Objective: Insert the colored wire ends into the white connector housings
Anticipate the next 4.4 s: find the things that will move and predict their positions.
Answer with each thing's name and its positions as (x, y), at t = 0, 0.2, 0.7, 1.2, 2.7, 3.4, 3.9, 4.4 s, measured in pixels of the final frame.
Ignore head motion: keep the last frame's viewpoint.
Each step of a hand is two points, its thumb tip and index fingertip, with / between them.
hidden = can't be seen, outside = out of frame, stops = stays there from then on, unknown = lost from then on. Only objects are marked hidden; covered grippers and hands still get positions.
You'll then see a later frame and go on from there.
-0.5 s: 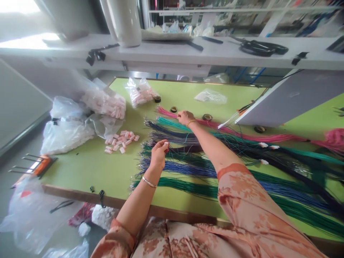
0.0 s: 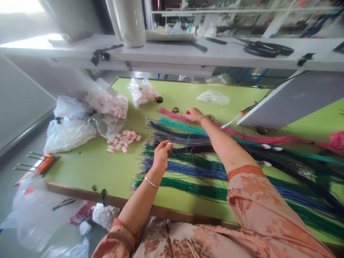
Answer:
white connector housing: (169, 145) (170, 145) (171, 145) (171, 146) (173, 146) (179, 147) (278, 133) (256, 139)
pink wire: (187, 115) (188, 110) (161, 111) (165, 134) (175, 145) hidden hidden hidden
left hand: (172, 144)/(170, 142) (173, 144)/(170, 142) (173, 144)/(171, 142) (174, 145)/(171, 142) (175, 145)/(173, 143) (177, 143)/(178, 140) (183, 155)/(182, 144) (183, 152)/(182, 143)
right hand: (183, 116)/(186, 116) (186, 111)/(187, 112) (163, 115)/(163, 115) (166, 136)/(167, 136) (177, 148)/(177, 149) (179, 153)/(179, 141) (267, 131)/(263, 129) (254, 139)/(264, 133)

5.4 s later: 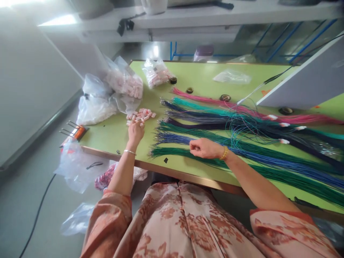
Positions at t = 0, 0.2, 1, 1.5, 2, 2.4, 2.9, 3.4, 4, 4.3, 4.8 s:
white connector housing: hidden (139, 121) (146, 139) (152, 144) (159, 146) (160, 146) (161, 148) (165, 153) (164, 153) (164, 152) (162, 146)
dark green wire: hidden hidden (180, 136) (157, 142) (164, 146) (165, 147) (165, 148) (168, 155) hidden hidden hidden
blue wire: hidden hidden hidden hidden hidden hidden hidden hidden hidden (166, 134) (167, 143)
left hand: (143, 125)/(144, 122) (144, 128)/(145, 124) (145, 136)/(147, 135) (152, 143)/(152, 141) (159, 145)/(159, 142) (160, 146)/(160, 143) (163, 147)/(161, 146) (168, 152)/(165, 152) (166, 153)/(165, 151) (165, 152)/(164, 150) (164, 145)/(163, 144)
right hand: (192, 152)/(194, 153) (199, 149)/(202, 148) (185, 140)/(185, 140) (159, 144)/(159, 144) (165, 150)/(168, 151) (167, 152)/(168, 152) (166, 152)/(170, 154) (168, 158)/(170, 160) (165, 143)/(166, 142) (166, 134)/(167, 135) (169, 144)/(170, 145)

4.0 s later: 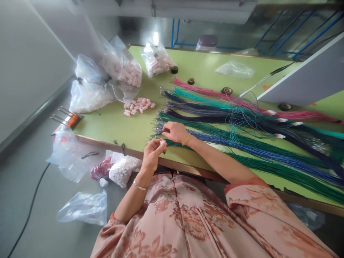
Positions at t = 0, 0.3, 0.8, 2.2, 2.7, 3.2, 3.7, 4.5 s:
white connector housing: (163, 143) (163, 142) (161, 136) (168, 136) stops
blue wire: hidden (165, 124) (166, 133) (171, 136) (172, 137) hidden hidden hidden
left hand: (165, 143)/(163, 142) (164, 142)/(163, 141) (163, 136)/(162, 135) (170, 135)/(167, 134) (172, 134)/(167, 134) (169, 132)/(166, 132) stops
right hand: (164, 134)/(165, 133) (165, 125)/(166, 126) (168, 134)/(169, 136) (171, 139)/(174, 142) (172, 139)/(173, 141) (176, 122)/(174, 124) (169, 121)/(170, 120) (167, 118)/(166, 119)

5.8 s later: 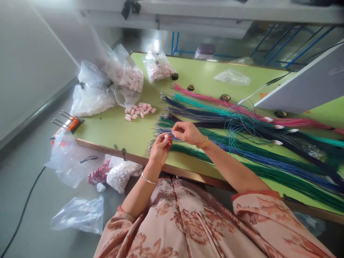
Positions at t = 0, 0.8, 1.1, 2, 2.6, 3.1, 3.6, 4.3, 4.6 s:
white connector housing: (167, 137) (171, 137) (174, 140) (173, 134) (173, 134) (173, 134) (173, 131) (177, 130) (178, 132)
dark green wire: (171, 132) (176, 140) (176, 142) hidden hidden hidden hidden hidden hidden
black wire: hidden hidden hidden hidden (181, 116) (184, 113) (178, 123) (181, 130) (180, 131)
left hand: (169, 136)/(167, 135) (173, 138)/(170, 135) (177, 139)/(173, 138) (176, 133)/(173, 132) (176, 134)/(173, 133) (176, 133)/(173, 133) (176, 130)/(173, 129) (179, 130)/(176, 128) (182, 131)/(177, 130)
right hand: (173, 135)/(175, 135) (179, 144)/(178, 145) (177, 144)/(179, 147) (180, 120)/(180, 120) (181, 118)/(181, 119) (183, 115)/(184, 115) (179, 125)/(180, 125) (183, 134)/(184, 135) (181, 134)/(183, 137)

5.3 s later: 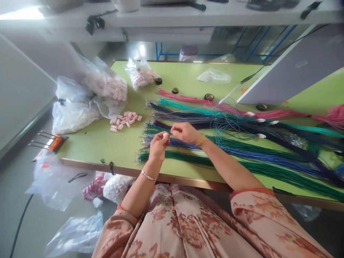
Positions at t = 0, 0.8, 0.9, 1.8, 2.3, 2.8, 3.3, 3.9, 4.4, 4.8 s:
gray-blue wire: hidden (174, 112) (173, 112) (168, 130) (168, 133) (168, 134) (168, 135) hidden hidden hidden
right hand: (173, 131)/(173, 134) (175, 115)/(174, 115) (175, 116)/(174, 116) (169, 132)/(170, 133) (169, 135)/(171, 136) (169, 135)/(171, 137) (169, 137)/(171, 139) (182, 111)/(179, 110) (186, 102)/(185, 103) (173, 110)/(172, 111)

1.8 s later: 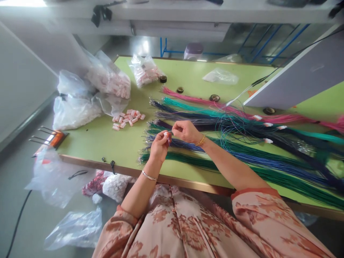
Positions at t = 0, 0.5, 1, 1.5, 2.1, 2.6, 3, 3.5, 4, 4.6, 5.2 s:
white connector housing: (167, 134) (168, 135) (168, 134) (169, 135) (173, 131) (174, 132) stops
teal wire: hidden hidden hidden hidden hidden hidden hidden hidden hidden (164, 103) (166, 86)
left hand: (169, 134)/(166, 132) (170, 134)/(167, 132) (171, 134)/(167, 133) (172, 135)/(168, 135) (177, 131)/(173, 129) (177, 132)/(173, 131) (176, 133)/(173, 132) stops
right hand: (173, 133)/(174, 134) (173, 135)/(175, 137) (173, 136)/(175, 137) (173, 138)/(175, 140) (187, 111)/(184, 110) (191, 102)/(189, 103) (177, 110)/(176, 111) (193, 88)/(192, 90) (178, 96)/(176, 94) (165, 106)/(165, 106) (166, 87)/(168, 89)

